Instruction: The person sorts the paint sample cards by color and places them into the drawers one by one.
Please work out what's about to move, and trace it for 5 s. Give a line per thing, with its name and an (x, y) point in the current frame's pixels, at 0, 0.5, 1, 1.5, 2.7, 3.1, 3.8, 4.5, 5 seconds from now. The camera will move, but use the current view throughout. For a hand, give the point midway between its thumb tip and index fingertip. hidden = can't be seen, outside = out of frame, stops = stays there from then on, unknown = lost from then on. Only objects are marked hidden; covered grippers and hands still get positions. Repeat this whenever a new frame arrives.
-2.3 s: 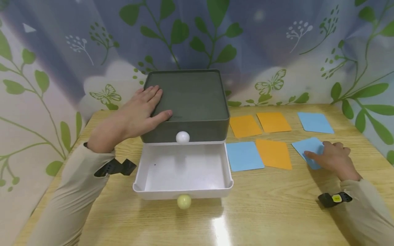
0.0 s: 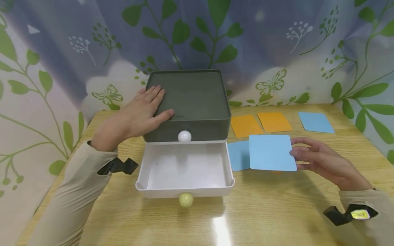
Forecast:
blue paint sample card: (272, 152) (255, 157) (230, 161) (188, 168) stops
blue paint sample card: (244, 155) (244, 155) (244, 155) (244, 155) (244, 155) (246, 160) (261, 140) (255, 161) (255, 159)
right hand: (288, 147) (271, 151) (248, 152) (246, 149) (237, 150) (238, 155) (262, 129) (261, 150) (266, 149)

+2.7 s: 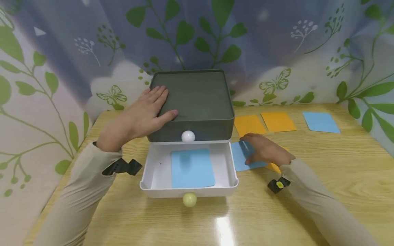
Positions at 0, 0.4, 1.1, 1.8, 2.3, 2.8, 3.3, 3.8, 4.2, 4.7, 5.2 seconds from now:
blue paint sample card: (247, 155) (250, 160) (264, 140) (259, 161) (258, 159) (257, 156) (248, 163) (216, 162) (210, 163) stops
right hand: (240, 150) (241, 155) (266, 129) (265, 150) (270, 149) (271, 145) (265, 149) (250, 151) (247, 153) (227, 153) (233, 156)

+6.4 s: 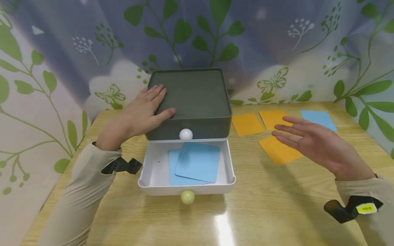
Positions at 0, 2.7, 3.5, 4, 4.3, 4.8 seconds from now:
blue paint sample card: (319, 120) (324, 143) hidden hidden (240, 156) (208, 155)
right hand: (282, 121) (323, 147) unknown

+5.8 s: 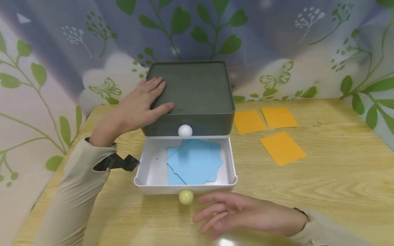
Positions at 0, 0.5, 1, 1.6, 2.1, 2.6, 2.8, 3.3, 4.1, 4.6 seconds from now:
white drawer with yellow-green knob: (186, 165) (186, 156) (186, 147) (187, 143) stops
yellow-green drawer with dark knob: hidden hidden hidden (189, 157) (189, 157) (189, 157) (189, 157) (189, 159) (187, 178) (188, 183)
right hand: (206, 205) (194, 192) (195, 167) (197, 144) (196, 163) (191, 161) (191, 161) (190, 164) (187, 204) (188, 214)

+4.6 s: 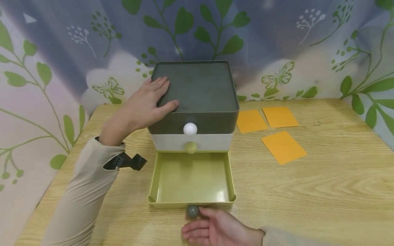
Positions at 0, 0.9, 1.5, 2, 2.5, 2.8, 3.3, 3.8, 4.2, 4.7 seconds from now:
orange paint sample card: (284, 147) (284, 147) (284, 147) (285, 148) (285, 149) (283, 152) (268, 149) (252, 160) (250, 171) (202, 176)
yellow-green drawer with dark knob: (192, 180) (191, 177) (197, 174) stops
right hand: (192, 212) (193, 204) (247, 198) (283, 140) (282, 147) (282, 144) (279, 142) (260, 148) (254, 156) (246, 146)

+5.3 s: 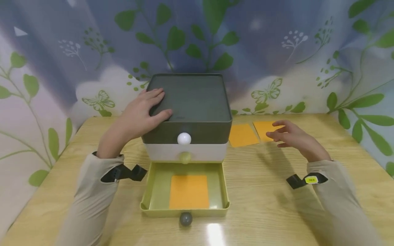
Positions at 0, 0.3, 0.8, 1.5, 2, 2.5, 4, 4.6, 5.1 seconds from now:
orange paint sample card: (270, 131) (270, 131) (270, 131) (275, 135) (263, 164) (254, 171) (190, 191) stops
right hand: (266, 128) (273, 126) (271, 128) (275, 135) (268, 160) (260, 167) (243, 173) (244, 168) (250, 145)

